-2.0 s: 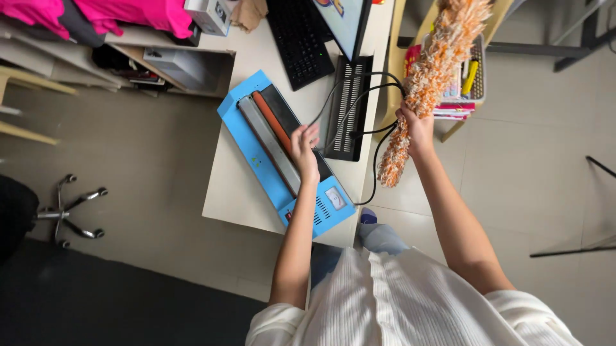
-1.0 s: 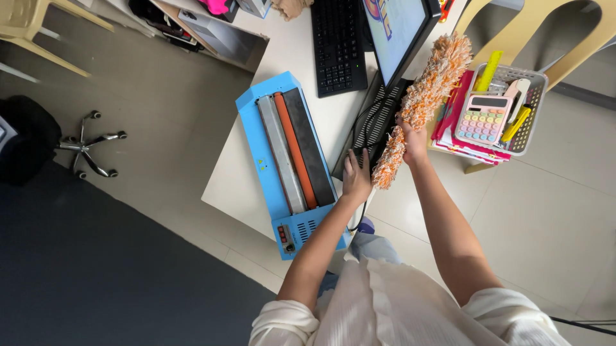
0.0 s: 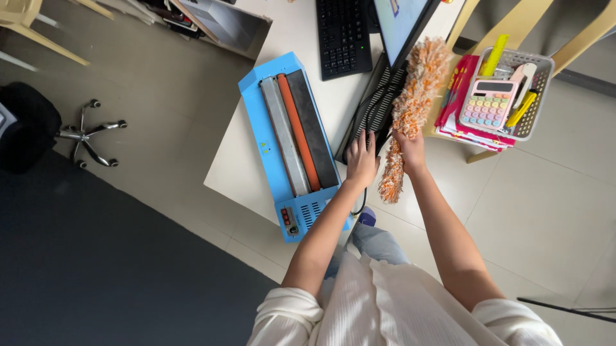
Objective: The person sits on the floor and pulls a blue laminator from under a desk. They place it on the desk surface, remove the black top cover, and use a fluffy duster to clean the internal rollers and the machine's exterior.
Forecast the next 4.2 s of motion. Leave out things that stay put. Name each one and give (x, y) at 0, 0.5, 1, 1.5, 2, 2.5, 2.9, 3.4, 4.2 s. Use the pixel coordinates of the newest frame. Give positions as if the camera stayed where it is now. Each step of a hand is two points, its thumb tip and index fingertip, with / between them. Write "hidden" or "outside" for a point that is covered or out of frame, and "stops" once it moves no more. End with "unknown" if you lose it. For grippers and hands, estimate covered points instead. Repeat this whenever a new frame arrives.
orange and white fluffy duster: (411, 115) (411, 146) (383, 174) (389, 204) (378, 250) (357, 243) (349, 180) (317, 106) (306, 115)
left hand: (380, 158)/(373, 132) (364, 215)/(351, 167) (352, 223)/(353, 177) (352, 228)/(352, 184) (344, 237)/(338, 192) (344, 223)/(329, 197) (334, 208)/(317, 189) (320, 198)/(309, 181) (289, 188)/(280, 179)
right hand: (394, 132)/(399, 122) (400, 176)/(407, 163) (376, 199)/(381, 186) (385, 224)/(395, 207) (387, 265)/(379, 251) (362, 263)/(358, 242) (352, 205)/(354, 183) (317, 118)/(314, 108) (311, 119)/(308, 110)

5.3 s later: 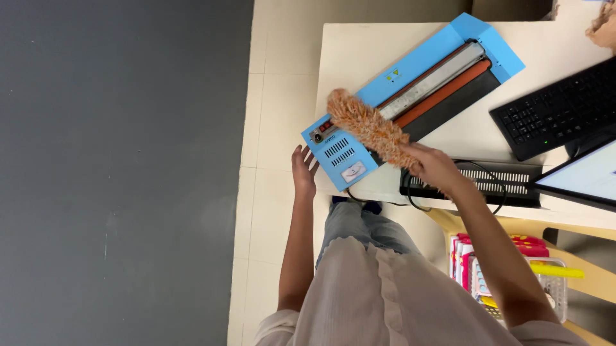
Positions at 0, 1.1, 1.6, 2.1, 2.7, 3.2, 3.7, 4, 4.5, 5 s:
orange and white fluffy duster: (399, 149) (432, 202) (443, 196) (428, 161) (456, 174) (435, 231) (410, 200) (464, 169) (461, 100) (440, 86)
left hand: (295, 150)/(301, 145) (323, 162)/(298, 141) (324, 158)/(314, 143) (310, 164)/(310, 153) (316, 166)/(318, 155) (384, 169)/(387, 161) (400, 173)/(399, 161) (449, 191)/(447, 163) (440, 115)/(461, 91) (428, 87)/(439, 77)
right hand: (417, 164)/(401, 144) (465, 219)/(436, 198) (474, 234)/(449, 199) (426, 163)/(417, 150) (451, 195)/(437, 176) (438, 251)/(449, 225) (406, 223)/(421, 204) (438, 192)/(461, 177) (451, 146)/(461, 132) (453, 97)/(451, 94)

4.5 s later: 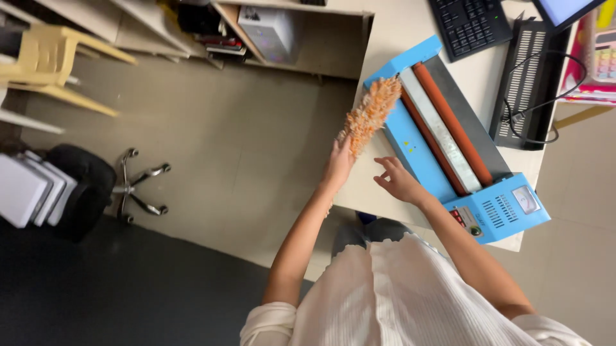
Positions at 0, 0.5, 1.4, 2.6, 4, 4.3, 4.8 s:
orange and white fluffy duster: (356, 136) (333, 140) (363, 104) (360, 105) (390, 163) (382, 170) (400, 159)
left hand: (352, 156)/(350, 132) (325, 151)/(328, 134) (373, 46)/(373, 33) (360, 40)/(367, 30) (419, 106)/(438, 97) (419, 89)/(435, 82) (435, 84)/(450, 78)
right hand: (375, 179)/(375, 160) (342, 155)/(343, 146) (353, 116)/(367, 103) (353, 122)/(370, 107) (372, 169)/(395, 174) (357, 178)/(381, 170) (371, 173)/(401, 168)

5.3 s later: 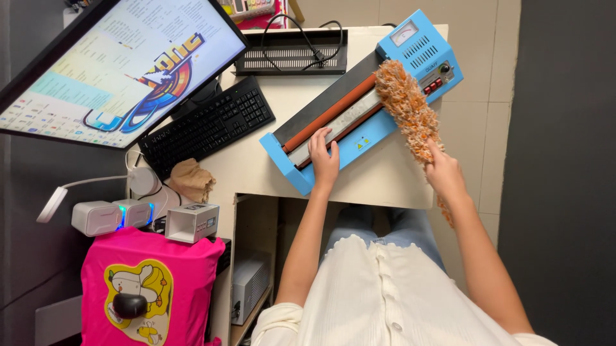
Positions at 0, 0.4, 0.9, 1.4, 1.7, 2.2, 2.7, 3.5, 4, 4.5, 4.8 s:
orange and white fluffy duster: (422, 139) (378, 173) (375, 178) (360, 182) (353, 170) (358, 191) (390, 180) (456, 164) (447, 160) (448, 165) (447, 117)
left hand: (335, 143)/(331, 129) (329, 144)/(323, 130) (328, 141)/(319, 128) (286, 153)/(285, 142) (278, 162)/(274, 152) (275, 164)/(272, 153) (287, 162)/(282, 154) (302, 164)/(302, 154) (333, 149)/(335, 139) (341, 145)/(339, 133) (319, 143)/(314, 132)
right hand: (431, 165)/(430, 136) (398, 191)/(392, 167) (394, 196)/(374, 174) (382, 201)/(366, 178) (373, 195)/(365, 173) (381, 208)/(360, 185) (413, 202)/(396, 178) (469, 187)/(460, 159) (455, 186)/(449, 163) (457, 191)/(457, 157) (459, 120)/(443, 104)

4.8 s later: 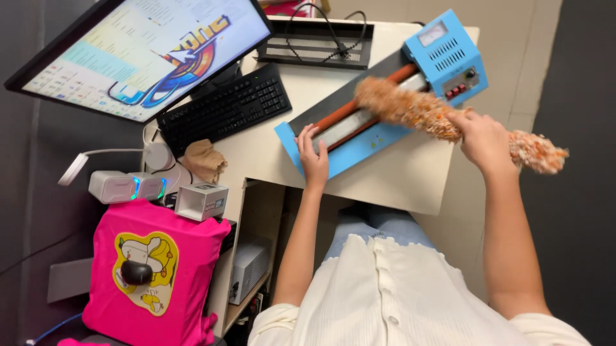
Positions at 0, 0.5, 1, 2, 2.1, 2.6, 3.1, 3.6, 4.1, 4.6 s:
orange and white fluffy duster: (454, 125) (422, 66) (408, 66) (389, 70) (373, 89) (370, 88) (384, 49) (369, 76) (440, 57) (455, 26)
left hand: (322, 141)/(317, 129) (280, 134)/(278, 125) (275, 123)/(277, 116) (275, 116)/(278, 110) (277, 115)/(279, 109) (279, 118)/(284, 113) (299, 130)/(283, 109) (324, 135)/(295, 99) (352, 129)/(337, 89) (363, 120)/(352, 84)
right hand: (466, 129)/(452, 111) (415, 68)/(396, 72) (425, 52)/(410, 60) (398, 76)/(376, 72) (380, 94)/(358, 92) (373, 95)/(353, 97) (384, 56)/(382, 46) (355, 94)/(341, 96) (449, 58)/(437, 50) (470, 25)/(452, 18)

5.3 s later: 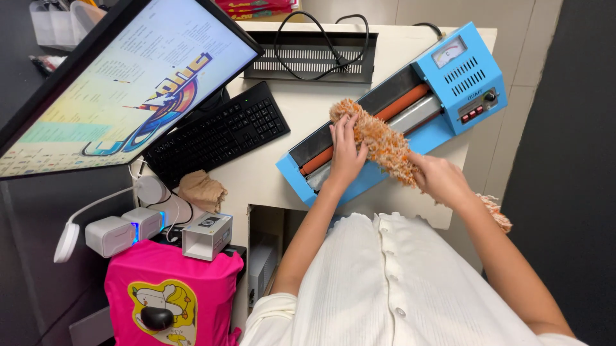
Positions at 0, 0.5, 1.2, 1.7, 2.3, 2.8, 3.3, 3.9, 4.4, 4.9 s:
orange and white fluffy duster: (412, 165) (340, 72) (310, 101) (326, 105) (325, 94) (321, 85) (405, 42) (423, 45) (388, 40) (382, 60)
black power cord: (325, 55) (325, 55) (325, 55) (325, 55) (325, 55) (325, 55) (325, 55) outside outside (256, 22)
left hand: (366, 139)/(354, 114) (324, 94)/(318, 67) (312, 113)/(324, 98) (321, 102)/(334, 87) (325, 107)/(332, 87) (326, 97)/(335, 78) (373, 20)/(367, 10) outside (301, 52)/(290, 50) (301, 88)/(290, 94)
right hand: (422, 169)/(412, 151) (362, 142)/(363, 102) (373, 117)/(369, 106) (376, 108)/(371, 98) (378, 110)/(371, 101) (373, 110)/(365, 101) (388, 82)/(395, 70) (405, 88)/(412, 76) (376, 85)/(382, 69) (371, 99)/(377, 85)

